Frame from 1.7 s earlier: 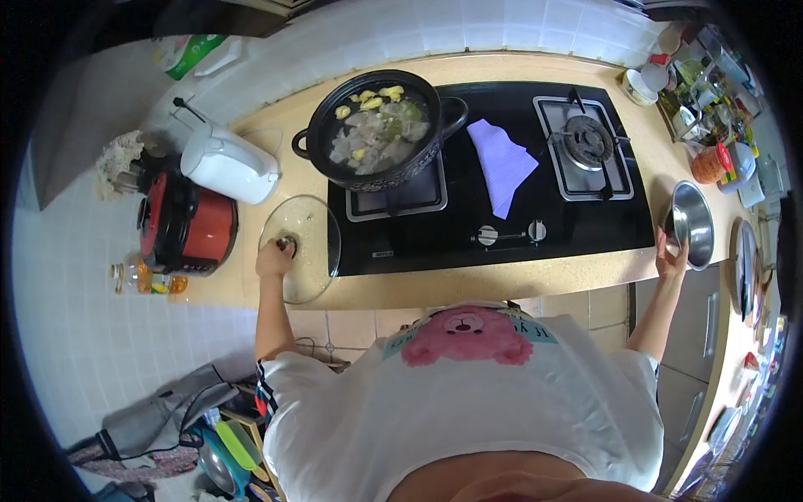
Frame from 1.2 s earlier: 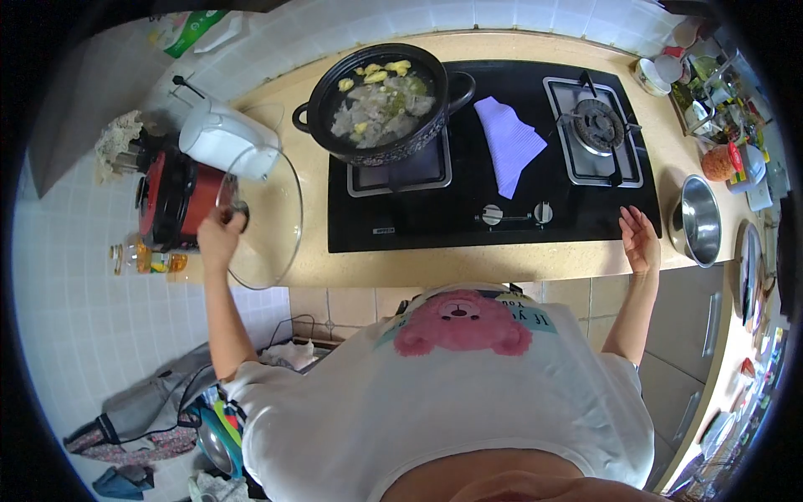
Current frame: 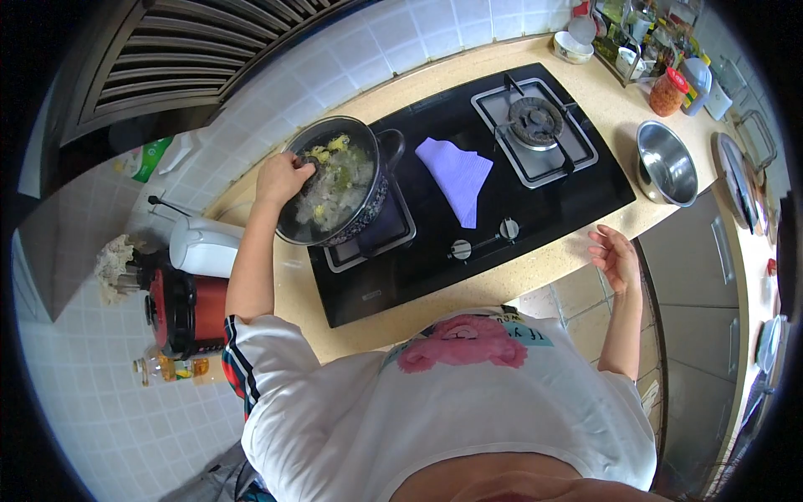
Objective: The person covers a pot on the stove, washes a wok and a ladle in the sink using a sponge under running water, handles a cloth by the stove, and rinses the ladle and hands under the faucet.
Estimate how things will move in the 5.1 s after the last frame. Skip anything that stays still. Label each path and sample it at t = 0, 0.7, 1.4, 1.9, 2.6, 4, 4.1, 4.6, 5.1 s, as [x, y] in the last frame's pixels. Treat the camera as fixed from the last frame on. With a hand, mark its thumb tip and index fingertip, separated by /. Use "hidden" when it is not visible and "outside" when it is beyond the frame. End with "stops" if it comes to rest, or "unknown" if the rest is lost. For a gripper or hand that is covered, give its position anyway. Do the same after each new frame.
purple cloth: [457, 177] [457, 177] [444, 175] [375, 310] [325, 286] [302, 320] [315, 329] [402, 203] [416, 153]
left hand: [310, 166]/[295, 168] [314, 167]/[297, 170] [343, 315]/[337, 308] [341, 338]/[334, 332] [339, 287]/[317, 275] [306, 326]/[293, 322] [324, 338]/[311, 334] [429, 223]/[407, 208] [446, 153]/[426, 143]
right hand: [612, 231]/[600, 227] [577, 213]/[566, 210] [441, 206]/[442, 200] [379, 293]/[371, 294] [415, 288]/[412, 283] [489, 300]/[494, 302] [494, 298]/[499, 301] [573, 256]/[573, 261] [598, 231]/[599, 235]

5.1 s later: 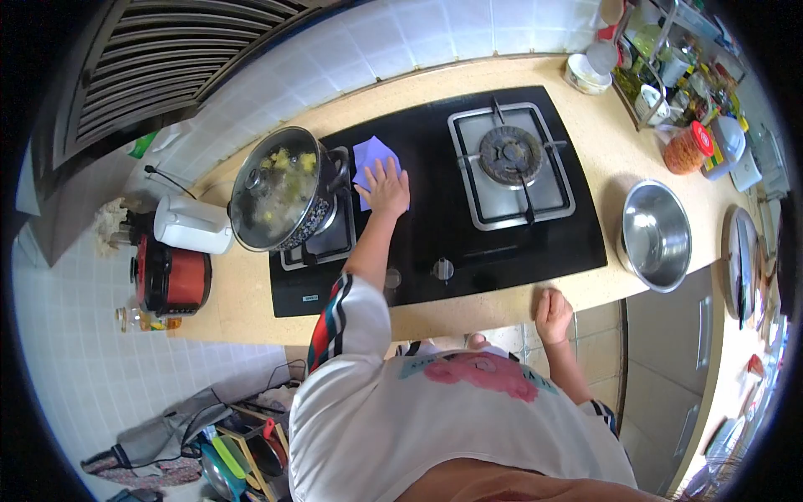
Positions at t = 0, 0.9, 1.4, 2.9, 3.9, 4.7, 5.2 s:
purple cloth: [375, 169] [433, 214] [439, 213] [439, 213] hidden hidden hidden
stainless steel bowl: [654, 235] [654, 235] [655, 232] [603, 501] [735, 410] stops
left hand: [404, 175]/[388, 160] [444, 234]/[449, 219] [390, 329]/[393, 313] [579, 484]/[582, 480] [688, 448]/[687, 447] outside outside
right hand: [546, 293]/[546, 298] [567, 284]/[554, 286] [647, 252]/[634, 254] outside [723, 423]/[719, 417] outside unknown

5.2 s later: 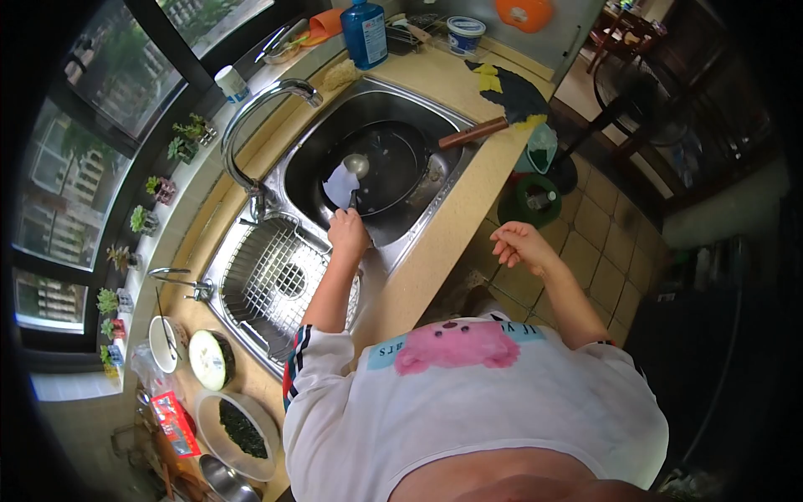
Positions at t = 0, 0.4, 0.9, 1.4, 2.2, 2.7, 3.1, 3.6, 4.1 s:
steel ladle: [355, 183] [358, 186] [380, 198] [346, 219] [347, 223] [343, 222] [345, 211] stops
black wok with wooden handle: [376, 167] [376, 167] [377, 164] [368, 165] [380, 146] [376, 123] [380, 155] [364, 171] [360, 182]
left hand: [361, 229]/[352, 218] [360, 202]/[356, 205] [370, 229]/[369, 231] [360, 278]/[368, 276] [344, 265]/[343, 263] [338, 267]/[334, 263] [343, 246]/[338, 245] [344, 221]/[338, 220] [356, 229]/[347, 225]
right hand: [500, 233]/[495, 239] [497, 143]/[493, 150] [474, 140]/[465, 133] [447, 150]/[445, 165] [467, 154]/[460, 153] [486, 153]/[471, 144] [470, 153]/[458, 159] [421, 206]/[422, 216] [443, 171]/[437, 174]

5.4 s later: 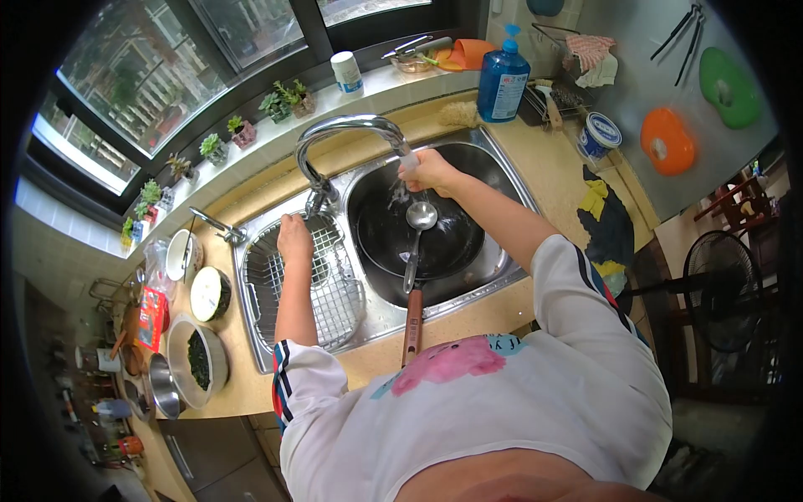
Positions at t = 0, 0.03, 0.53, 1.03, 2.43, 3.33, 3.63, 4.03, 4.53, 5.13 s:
steel ladle: [415, 243] [415, 243] [415, 243] [415, 243] [415, 243] [415, 243] [415, 243] [426, 235] [450, 227] [443, 231]
left hand: [299, 225]/[300, 222] [298, 225]/[299, 223] [301, 221]/[293, 213] [290, 206]/[289, 206] [366, 264]/[352, 246] [364, 263]/[351, 246] [364, 264]/[352, 246] [353, 248]/[342, 238] [302, 215]/[301, 216] [303, 220]/[301, 220]
right hand: [400, 177]/[402, 171] [399, 176]/[401, 171] [396, 169]/[400, 170] [462, 205]/[463, 202] [437, 36]/[435, 44] [385, 177]/[381, 172] [426, 228]/[425, 228] [425, 262]/[425, 254] [474, 257]/[466, 260] [471, 259]/[463, 264]

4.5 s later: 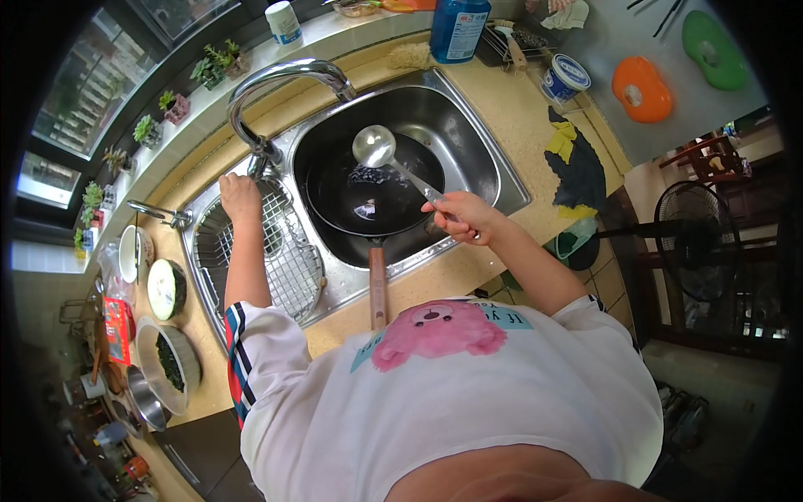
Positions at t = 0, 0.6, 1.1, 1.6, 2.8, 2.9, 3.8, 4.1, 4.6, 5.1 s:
steel ladle: [408, 176] [400, 181] [418, 167] [370, 195] [352, 235] [358, 231] [363, 218] [375, 205] [381, 194] [385, 190]
black wok with wooden handle: [374, 183] [374, 183] [374, 183] [374, 183] [398, 176] [397, 168] [415, 169] [396, 175] [401, 170] [401, 170]
left hand: [245, 184]/[244, 186] [246, 189]/[244, 189] [249, 174]/[220, 174] [394, 220]/[395, 223] [369, 255]/[373, 254] [375, 255]/[379, 253] [375, 237]/[380, 239] [380, 226]/[379, 232] [382, 210]/[376, 213] [398, 205]/[381, 211]
right hand: [438, 207]/[428, 211] [435, 210]/[426, 217] [476, 230]/[473, 208] [387, 250]/[388, 245] [485, 273]/[471, 273] [490, 281]/[474, 278] [493, 251]/[482, 249] [472, 243]/[465, 245] [462, 183]/[474, 186] [424, 55]/[417, 45]

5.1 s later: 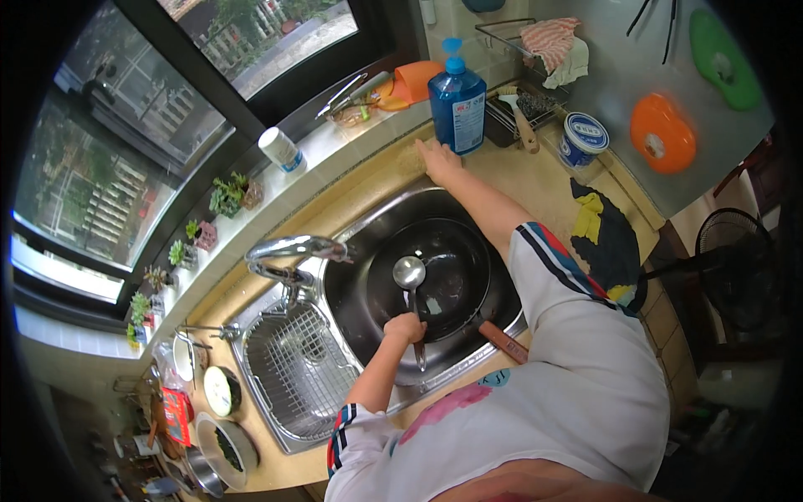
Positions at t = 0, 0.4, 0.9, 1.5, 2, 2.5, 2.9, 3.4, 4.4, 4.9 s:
steel ladle: [414, 305] [415, 308] [415, 308] [415, 308] [416, 299] [430, 327] [435, 330] [448, 310] [451, 335] [430, 349]
beige loofah sponge: [412, 158] [401, 178] [446, 75] [403, 198] [365, 320] [398, 265] [397, 265] [412, 266] [435, 266] [391, 273]
left hand: [427, 322]/[413, 326] [404, 188]/[402, 182] [444, 79]/[446, 75] [394, 207]/[409, 194] [350, 313]/[355, 303] [395, 262]/[383, 241] [400, 262]/[388, 262] [415, 275]/[406, 255] [425, 262]/[423, 266] [396, 255]/[405, 266]
right hand: [430, 158]/[421, 146] [422, 186]/[420, 183] [434, 38]/[431, 49] [463, 101]/[465, 107] [412, 316]/[413, 321] [438, 358]/[437, 356] [442, 364]/[441, 366] [470, 347]/[478, 340] [464, 372]/[472, 373] [467, 393]/[476, 391]

